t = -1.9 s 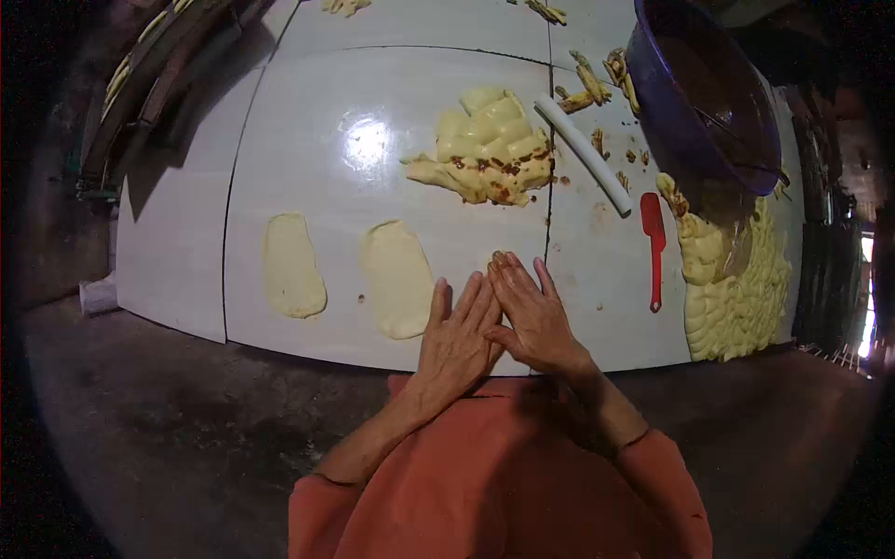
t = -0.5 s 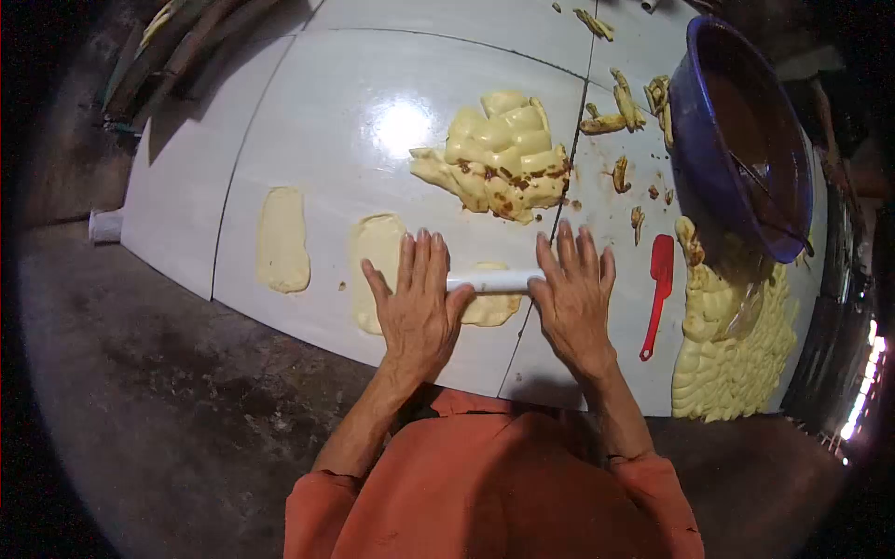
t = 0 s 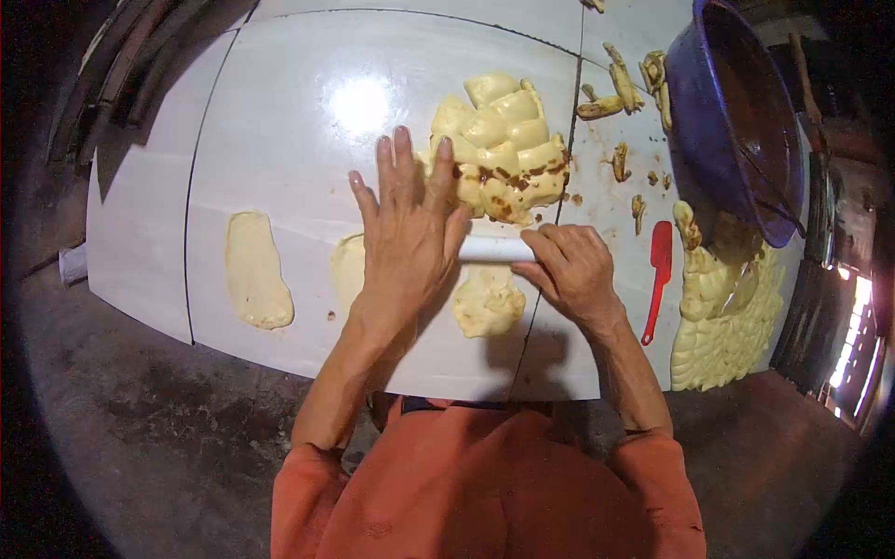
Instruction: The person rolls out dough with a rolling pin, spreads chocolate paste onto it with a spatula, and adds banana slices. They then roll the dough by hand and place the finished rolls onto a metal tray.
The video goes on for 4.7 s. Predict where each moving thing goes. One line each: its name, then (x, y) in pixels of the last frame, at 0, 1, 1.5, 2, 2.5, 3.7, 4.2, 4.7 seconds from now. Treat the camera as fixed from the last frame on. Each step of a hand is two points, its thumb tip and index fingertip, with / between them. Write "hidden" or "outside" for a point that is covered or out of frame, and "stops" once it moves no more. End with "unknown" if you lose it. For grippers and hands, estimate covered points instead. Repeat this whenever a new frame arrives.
white rolling pin: (492, 249) (496, 304) (497, 233) (576, 241) stops
red spatula: (659, 273) (659, 273) (659, 273) (659, 273) (659, 273) (722, 160) (735, 172) (748, 176)
left hand: (457, 202)/(438, 135) (480, 303)/(442, 260) (468, 144)/(415, 86) (513, 302)/(490, 237) (496, 308)/(458, 245) (506, 384)/(503, 351) (489, 373)/(494, 348) (491, 373)/(476, 340)
right hand: (518, 266)/(525, 230) (516, 295)/(523, 247) (501, 234)/(505, 177) (531, 293)/(546, 242) (545, 308)/(565, 261) (738, 167)/(735, 154) (748, 172)/(737, 180) (764, 181)/(754, 185)

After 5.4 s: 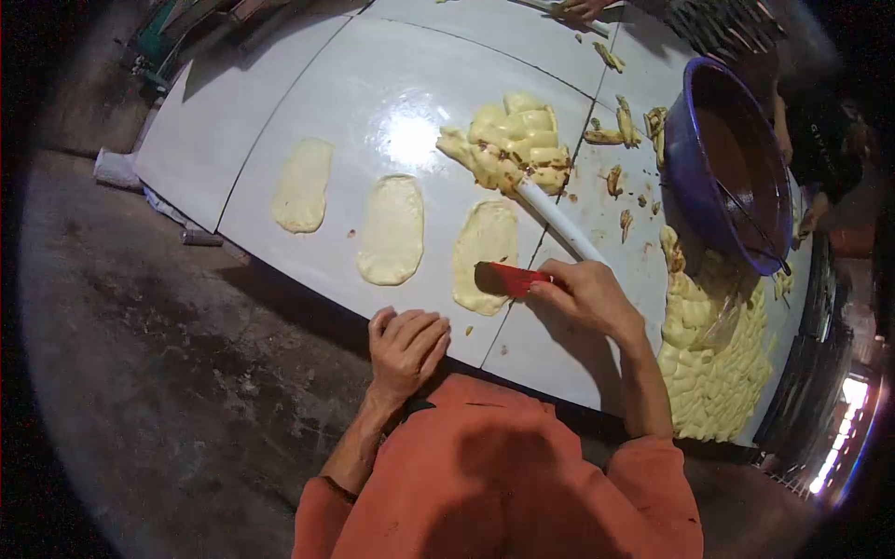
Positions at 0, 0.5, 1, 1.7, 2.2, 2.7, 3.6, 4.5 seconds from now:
red spatula: (520, 281) (514, 279) (531, 282) (706, 194) (725, 188) (513, 213) (423, 252) (747, 191)
left hand: (445, 331)/(442, 319) (473, 330)/(470, 302) (470, 329)/(472, 308) (469, 330)/(457, 292) (468, 329)/(454, 291) (398, 307)/(377, 256) (395, 302)/(388, 242) (389, 323)/(395, 281)
right hand: (535, 286)/(542, 277) (531, 284)/(542, 280) (550, 291)/(554, 279) (715, 198)/(717, 188) (737, 193)/(728, 191) (537, 215)/(532, 203) (438, 264)/(449, 246) (754, 205)/(758, 198)

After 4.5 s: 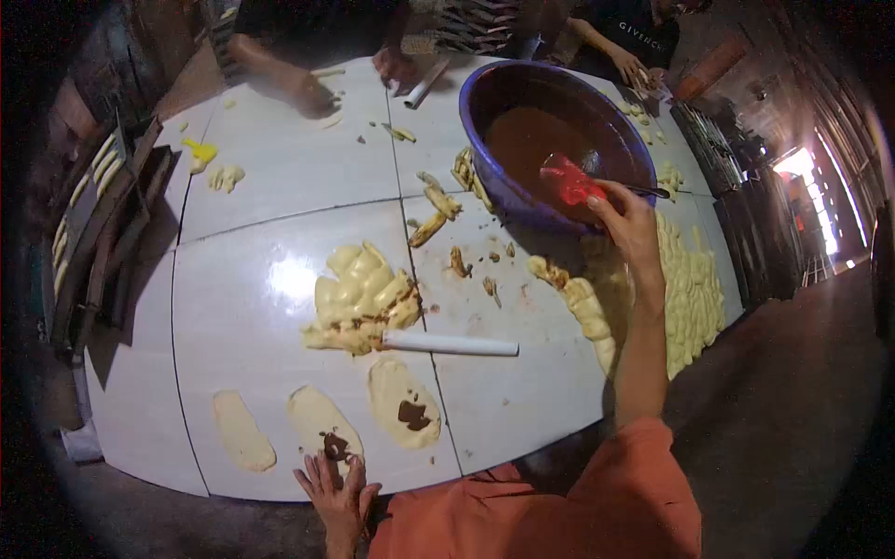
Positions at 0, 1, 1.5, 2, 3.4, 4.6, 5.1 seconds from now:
red spatula: (578, 184) (514, 224) (248, 448) (241, 448) (608, 231) hidden hidden
left hand: (376, 485)/(355, 457) (332, 481)/(292, 462) (292, 491)/(261, 464) (284, 480)/(247, 450) (275, 480)/(260, 458) stops
right hand: (591, 194)/(593, 179) (528, 217)/(519, 202) (268, 443)/(249, 428) (266, 449)/(243, 432) (620, 249)/(624, 246) (456, 208)/(458, 199) (456, 212)/(461, 206)

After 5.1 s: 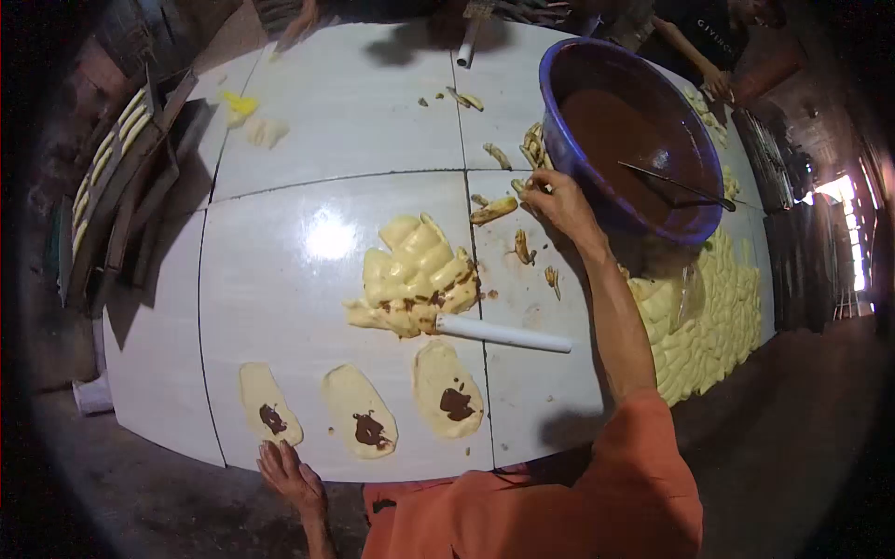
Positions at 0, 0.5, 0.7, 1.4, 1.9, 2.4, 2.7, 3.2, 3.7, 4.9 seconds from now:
pale yellow dough piece: (447, 390) (447, 390) (447, 390) (447, 390) (446, 389) (445, 385) (445, 387) (440, 381) (441, 377) (434, 359)
banana slice: (520, 189) (524, 195) (530, 229) (451, 410) (458, 409) hidden hidden hidden hidden hidden
left hand: (298, 460)/(280, 437) (297, 461)/(281, 437) (298, 458)/(281, 436) (426, 450)/(425, 439) (448, 437)/(448, 428) (418, 416)/(417, 401) (441, 419)/(435, 405) (426, 416)/(425, 403) (447, 403)/(418, 353) (414, 387)/(415, 369)
right hand: (525, 194)/(529, 187) (543, 189)/(541, 192) (537, 227)/(541, 217) (471, 410)/(469, 399) (481, 428)/(476, 414) (481, 395)/(474, 382) (470, 410)/(467, 393) (466, 403)/(464, 389) (450, 398)/(440, 344) (459, 367)/(448, 353)

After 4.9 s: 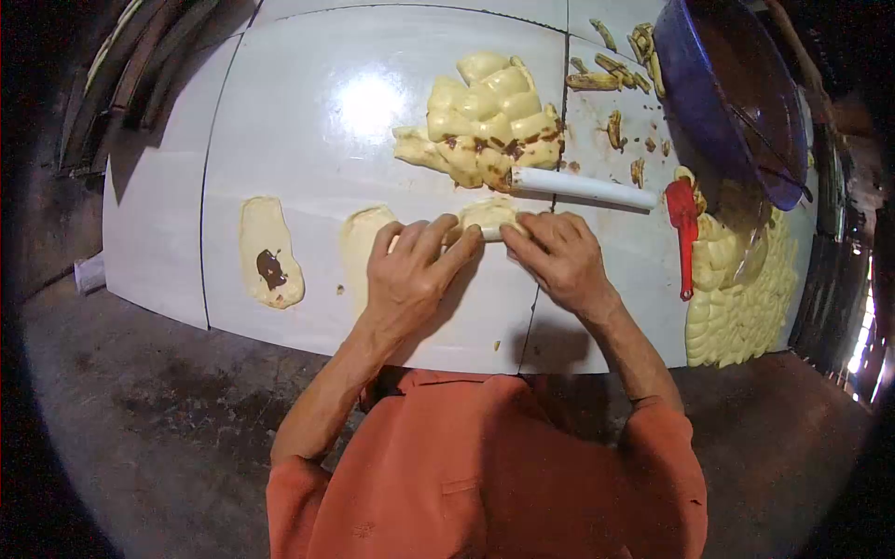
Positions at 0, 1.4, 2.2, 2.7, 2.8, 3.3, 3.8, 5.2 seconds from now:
pale yellow dough piece: (491, 222) (503, 277) stops
pale yellow dough piece: (361, 252) (361, 252) (361, 252) (361, 252) (361, 252) (361, 252) (361, 252) (369, 273)
banana slice: (638, 172) (638, 172) (641, 166) (639, 163) (639, 164) (594, 174) (366, 307) (377, 306)
left hand: (462, 249)/(471, 225) (464, 277)/(492, 236) (366, 297)/(359, 257) (361, 297)/(356, 262) (359, 298)/(354, 264) (328, 301)/(317, 269) (349, 321)/(341, 291) (365, 335)/(360, 315)
right hand: (518, 240)/(513, 218) (607, 223)/(612, 207) (662, 171)/(663, 163) (647, 167)/(650, 162) (645, 165)/(650, 157) (603, 170)/(601, 175) (368, 319)/(366, 306) (409, 327)/(400, 311)

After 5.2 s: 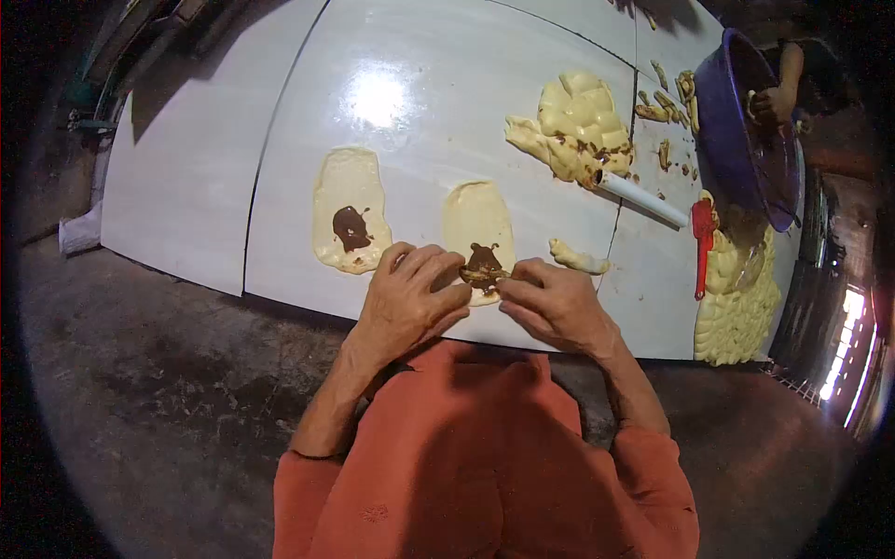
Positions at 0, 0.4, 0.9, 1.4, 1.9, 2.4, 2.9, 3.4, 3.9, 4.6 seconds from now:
pale yellow dough piece: (478, 242) (481, 237) (478, 235) (477, 230) (477, 222) (477, 223) (476, 209) (473, 199) (473, 186) (586, 244)
left hand: (462, 305)/(465, 283) (460, 275)/(457, 262) (463, 280)/(464, 260) (458, 279)/(463, 257) (450, 255)/(458, 229) (477, 253)/(467, 185) (446, 234)/(455, 215) (448, 225)/(458, 200) (448, 192)/(458, 162) (571, 250)/(576, 222)
right hand: (509, 298)/(504, 281) (520, 275)/(521, 261) (502, 274)/(503, 259) (503, 267)/(505, 250) (513, 252)/(505, 228) (490, 262)/(487, 188) (512, 232)/(507, 211) (508, 222)/(503, 198) (508, 194)/(498, 166) (603, 259)/(603, 237)

